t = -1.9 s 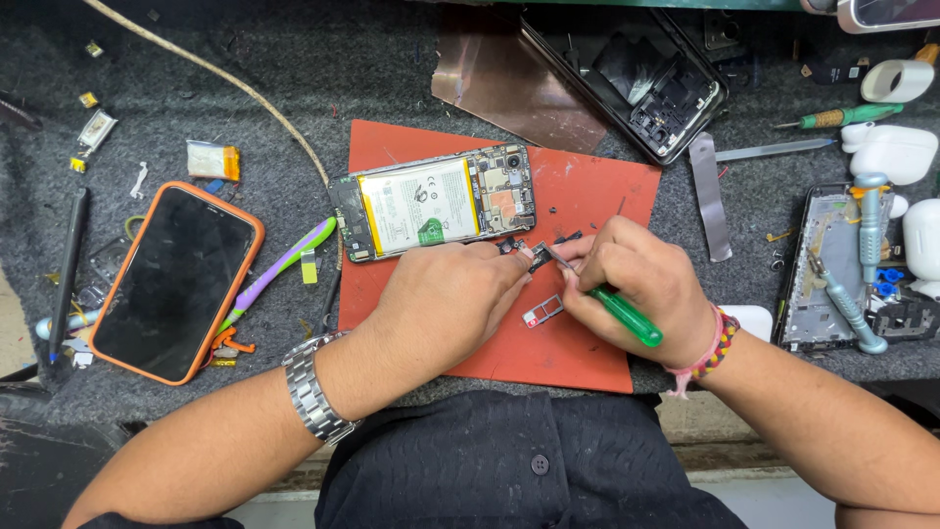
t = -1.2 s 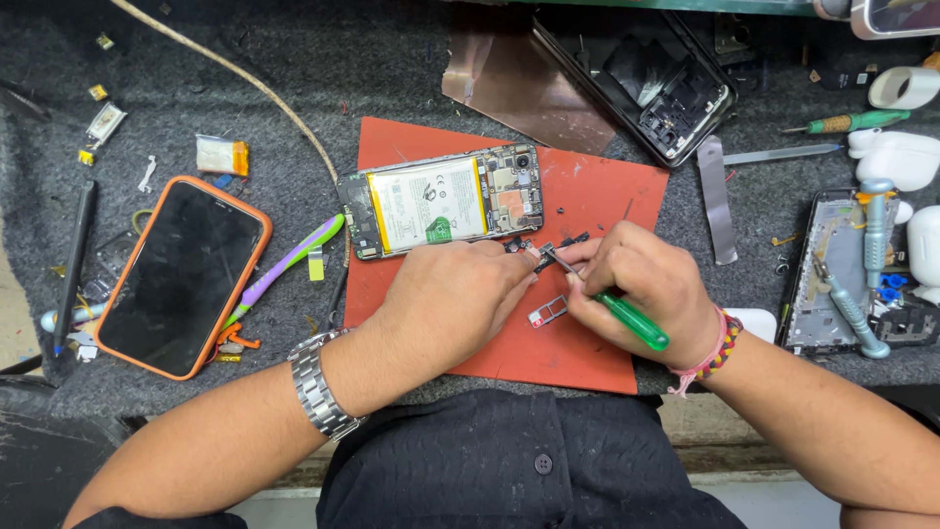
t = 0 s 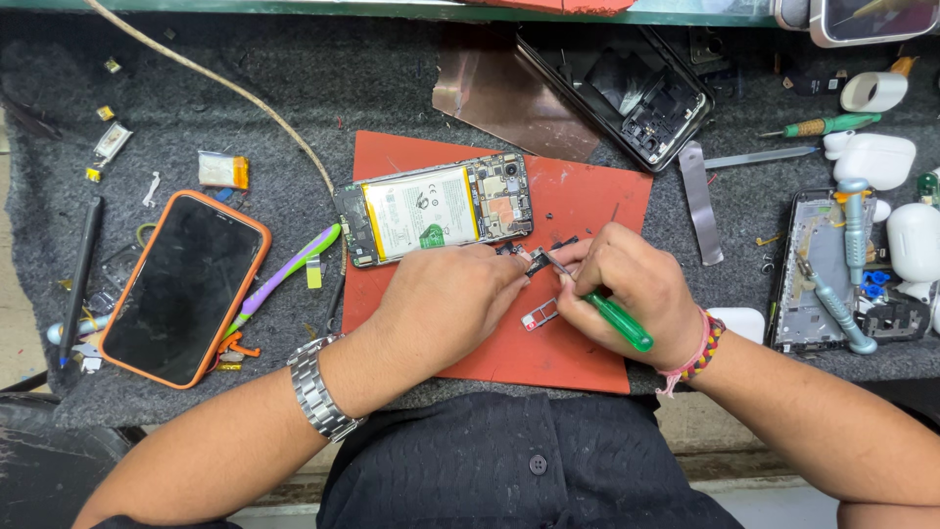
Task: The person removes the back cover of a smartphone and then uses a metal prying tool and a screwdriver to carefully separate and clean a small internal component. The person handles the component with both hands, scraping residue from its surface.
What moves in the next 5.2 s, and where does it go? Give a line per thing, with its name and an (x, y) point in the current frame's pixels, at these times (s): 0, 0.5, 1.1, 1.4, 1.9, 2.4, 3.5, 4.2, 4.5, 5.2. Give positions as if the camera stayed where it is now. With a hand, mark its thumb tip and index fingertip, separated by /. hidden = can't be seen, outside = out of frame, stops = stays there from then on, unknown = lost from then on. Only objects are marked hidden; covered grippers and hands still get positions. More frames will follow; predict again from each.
green-handled screwdriver: (598, 301) (598, 308) (612, 288) (591, 296) (572, 296) (646, 273) (615, 272) (597, 274) (605, 272) (590, 270)
left hand: (522, 290)/(521, 267) (521, 290)/(521, 269) (521, 294)/(522, 270) (521, 295)/(525, 268) (521, 296)/(525, 270) (521, 289)/(522, 261) (522, 277)/(503, 280) (515, 277)/(505, 271) stops
right hand: (560, 285)/(586, 288) (558, 286)/(585, 293) (574, 268)/(598, 270) (556, 265)/(561, 244) (547, 260)/(556, 250) (593, 249)/(601, 255) (575, 270)/(601, 273) (559, 281)/(581, 277) (561, 272)/(590, 271) (555, 279)/(574, 275)

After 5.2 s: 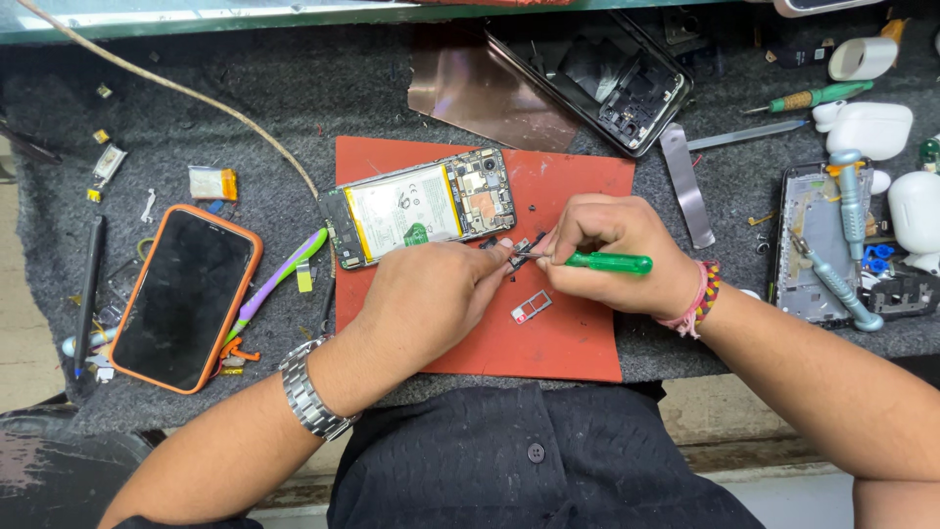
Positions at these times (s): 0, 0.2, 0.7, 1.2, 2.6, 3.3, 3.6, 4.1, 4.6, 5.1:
green-handled screwdriver: (586, 260) (595, 254) (595, 257) (586, 252) (589, 248) (596, 248) (595, 249) (598, 250) (605, 248) (596, 251)

